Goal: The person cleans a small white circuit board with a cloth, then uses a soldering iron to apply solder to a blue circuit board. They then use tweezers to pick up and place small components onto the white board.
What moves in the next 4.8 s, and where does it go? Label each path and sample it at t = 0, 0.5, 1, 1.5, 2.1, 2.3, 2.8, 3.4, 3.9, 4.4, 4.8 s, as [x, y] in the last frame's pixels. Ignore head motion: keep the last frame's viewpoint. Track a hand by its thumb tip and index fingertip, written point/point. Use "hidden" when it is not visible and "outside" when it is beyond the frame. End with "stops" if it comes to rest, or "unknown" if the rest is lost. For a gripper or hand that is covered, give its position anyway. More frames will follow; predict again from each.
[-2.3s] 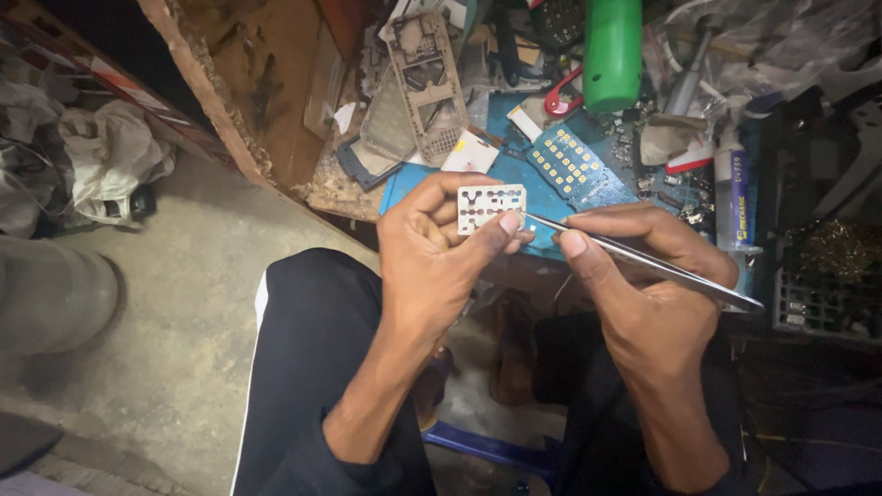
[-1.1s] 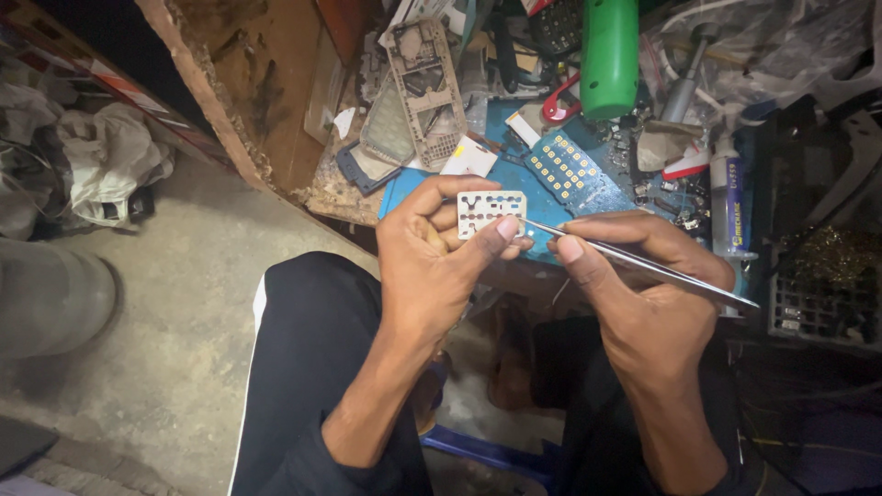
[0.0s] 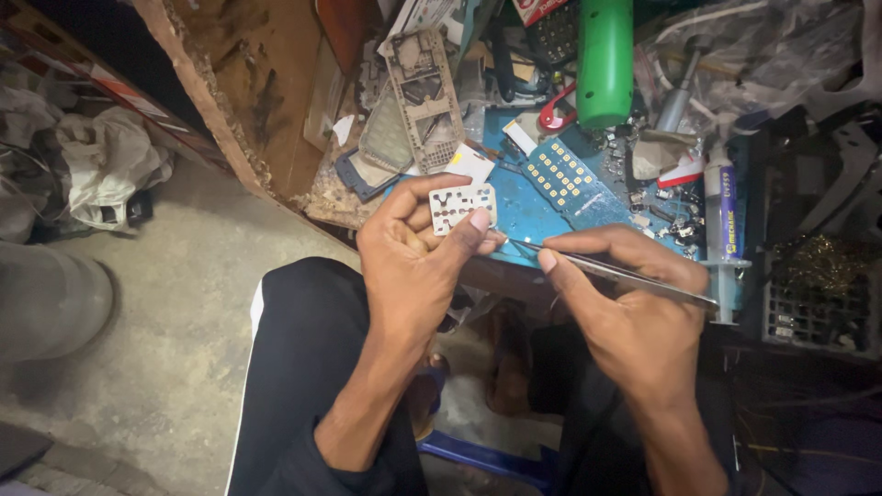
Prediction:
small white perforated keypad board: [462, 209] [461, 208] [463, 207] [485, 218] [493, 228] [494, 229] stops
long metal tweezers: [613, 273] [612, 272] [622, 275] [643, 283] [630, 280] stops
left hand: [481, 212]/[468, 183] [480, 211]/[467, 181] [480, 211]/[465, 178] [493, 223]/[483, 179] [502, 229]/[503, 211] [504, 229]/[506, 216] [502, 225]/[504, 215] [503, 224]/[507, 215] [506, 225]/[511, 219] stops
right hand: [551, 255]/[554, 242] [550, 257]/[555, 243] [556, 252]/[563, 241] [571, 253]/[583, 239] [560, 252]/[573, 235] [560, 252]/[573, 235] [559, 252]/[571, 237] [566, 252]/[577, 250] [561, 255]/[576, 244] stops

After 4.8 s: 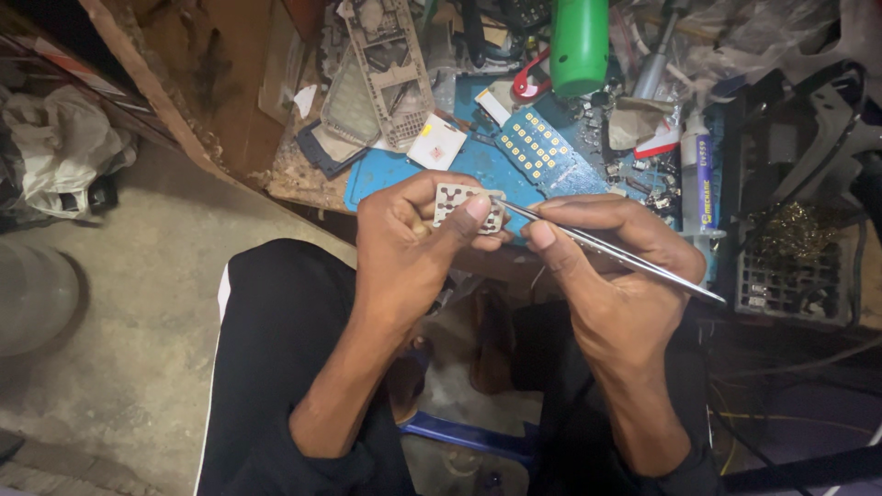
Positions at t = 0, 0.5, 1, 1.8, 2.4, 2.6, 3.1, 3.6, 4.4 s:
small white perforated keypad board: [469, 208] [469, 206] [445, 192] [444, 186] [445, 182] [454, 184] [510, 213] [483, 193] [478, 188]
long metal tweezers: [611, 251] [614, 250] [629, 246] [607, 242] [623, 249] [649, 250] [628, 257] [655, 244] [610, 246]
left hand: [485, 198]/[490, 196] [484, 194]/[490, 192] [459, 181]/[457, 153] [432, 167]/[444, 135] [438, 178]/[445, 132] [444, 178]/[449, 130] [493, 210]/[502, 201] [476, 200]/[492, 201] [473, 191]/[488, 203]
right hand: [538, 227]/[551, 213] [543, 224]/[554, 214] [555, 219]/[563, 207] [538, 222]/[549, 211] [554, 223]/[560, 217] [567, 212]/[574, 200] [543, 215]/[549, 199] [585, 204]/[586, 190] [548, 223]/[551, 205]

